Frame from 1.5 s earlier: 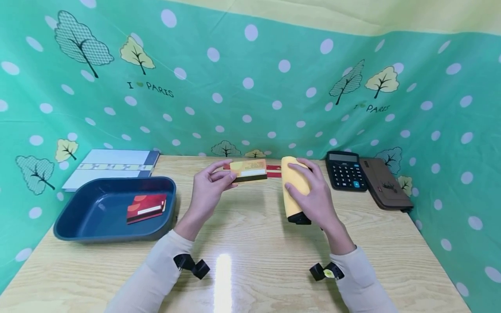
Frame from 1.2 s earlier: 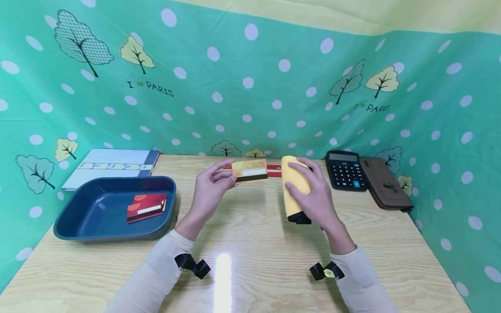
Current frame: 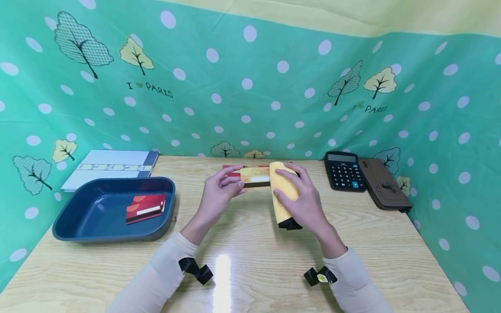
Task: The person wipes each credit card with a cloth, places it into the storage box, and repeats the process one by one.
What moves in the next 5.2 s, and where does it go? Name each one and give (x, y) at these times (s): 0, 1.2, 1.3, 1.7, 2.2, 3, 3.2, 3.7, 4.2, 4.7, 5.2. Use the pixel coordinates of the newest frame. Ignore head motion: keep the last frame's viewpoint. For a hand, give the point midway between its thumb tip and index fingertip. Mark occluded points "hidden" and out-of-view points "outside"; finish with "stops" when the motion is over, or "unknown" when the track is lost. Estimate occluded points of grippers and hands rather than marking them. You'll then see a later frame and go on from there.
yellow cloth with dark underside: (283, 195) (272, 202) (271, 203) (273, 202) (289, 192) (297, 188) stops
yellow credit card: (258, 177) (253, 184) (252, 183) (254, 183) (262, 179) (194, 169) (173, 172) (143, 187) (142, 202) stops
left hand: (239, 176) (248, 181) (248, 182) (249, 182) (245, 178) (174, 164) (151, 166) (119, 181) (122, 195) stops
right hand: (273, 182) (259, 191) (258, 192) (261, 190) (279, 178) (289, 174) stops

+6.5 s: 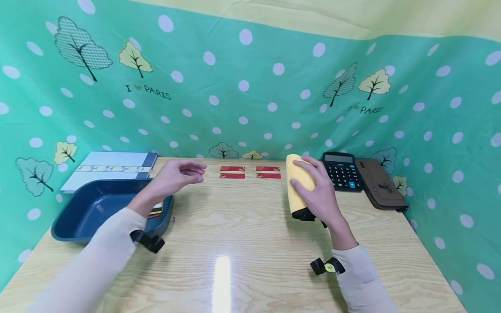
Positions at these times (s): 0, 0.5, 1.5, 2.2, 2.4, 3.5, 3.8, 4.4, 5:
yellow cloth with dark underside: (299, 187) (299, 186) (298, 188) (297, 188) (297, 188) (294, 189) (292, 190) (284, 193) (278, 196)
red credit card with gold stripe: (233, 172) (233, 172) (232, 172) (232, 171) (232, 171) (240, 171) (241, 176) (244, 179) (248, 180)
left hand: (201, 173) (221, 166) (222, 171) (221, 172) (220, 171) (226, 170) (225, 175) (227, 176) (231, 178)
right hand: (291, 172) (291, 172) (289, 173) (288, 173) (288, 173) (285, 175) (283, 176) (275, 180) (269, 183)

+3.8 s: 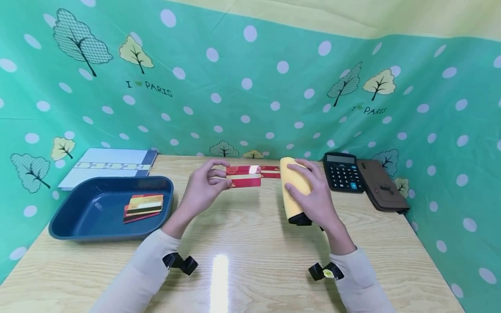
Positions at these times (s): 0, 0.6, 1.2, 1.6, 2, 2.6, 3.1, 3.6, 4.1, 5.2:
yellow cloth with dark underside: (294, 190) (287, 194) (281, 196) (282, 194) (279, 196) (270, 202) (271, 200) (285, 193) (289, 191) (290, 191)
red credit card with gold stripe: (243, 177) (246, 179) (250, 181) (254, 179) (256, 179) (252, 183) (253, 184) (260, 181) (251, 176) (242, 165)
left hand: (227, 175) (229, 176) (233, 178) (237, 177) (243, 177) (248, 180) (248, 182) (243, 178) (233, 173) (225, 168)
right hand: (285, 176) (278, 180) (272, 184) (272, 183) (268, 184) (258, 191) (260, 189) (275, 179) (280, 178) (281, 177)

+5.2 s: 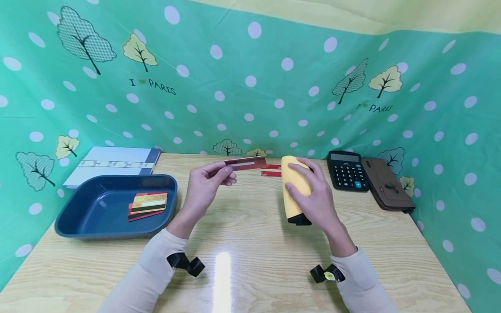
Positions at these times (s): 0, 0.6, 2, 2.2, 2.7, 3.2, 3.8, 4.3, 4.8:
yellow cloth with dark underside: (294, 190) (294, 189) (281, 197) (278, 198) (273, 202) (272, 204) (288, 193) (296, 190) (297, 189)
red credit card with gold stripe: (246, 163) (245, 167) (258, 179) (257, 180) (254, 183) (255, 185) (265, 185) (267, 183) (228, 171)
left hand: (229, 166) (226, 165) (244, 176) (246, 177) (249, 179) (252, 182) (252, 183) (247, 178) (205, 164)
right hand: (286, 176) (286, 176) (271, 183) (268, 186) (262, 190) (260, 192) (278, 179) (287, 175) (289, 174)

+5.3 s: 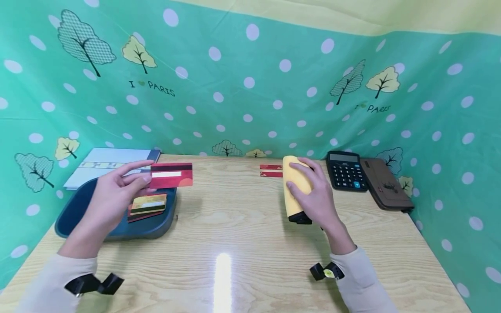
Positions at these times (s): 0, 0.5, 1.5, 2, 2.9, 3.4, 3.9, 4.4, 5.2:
yellow cloth with dark underside: (295, 190) (296, 190) (299, 189) (304, 187) (310, 184) stops
red credit card with gold stripe: (171, 175) (146, 191) (147, 201) (151, 208) stops
red credit card with gold stripe: (272, 171) (272, 171) (272, 171) (272, 171) (272, 171) (272, 171) (285, 167) (283, 167) (280, 167)
left hand: (144, 168) (124, 184) (128, 192) (154, 179) (243, 168) (257, 170) stops
right hand: (287, 174) (289, 174) (290, 174) (296, 171) (303, 168) stops

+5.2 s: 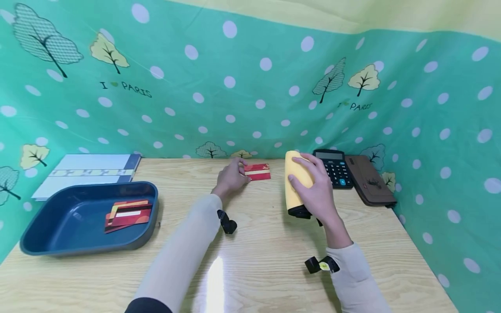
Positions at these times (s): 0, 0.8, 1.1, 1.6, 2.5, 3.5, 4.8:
yellow cloth with dark underside: (297, 184) (291, 186) (284, 190) (277, 193) (271, 196) (260, 202) (277, 192)
red credit card with gold stripe: (257, 172) (244, 182) (239, 185) stops
left hand: (245, 173) (231, 182) (225, 184) (222, 181) (224, 178) (231, 183) (220, 178)
right hand: (289, 168) (283, 171) (276, 175) (268, 179) (260, 183) (248, 192) (267, 178)

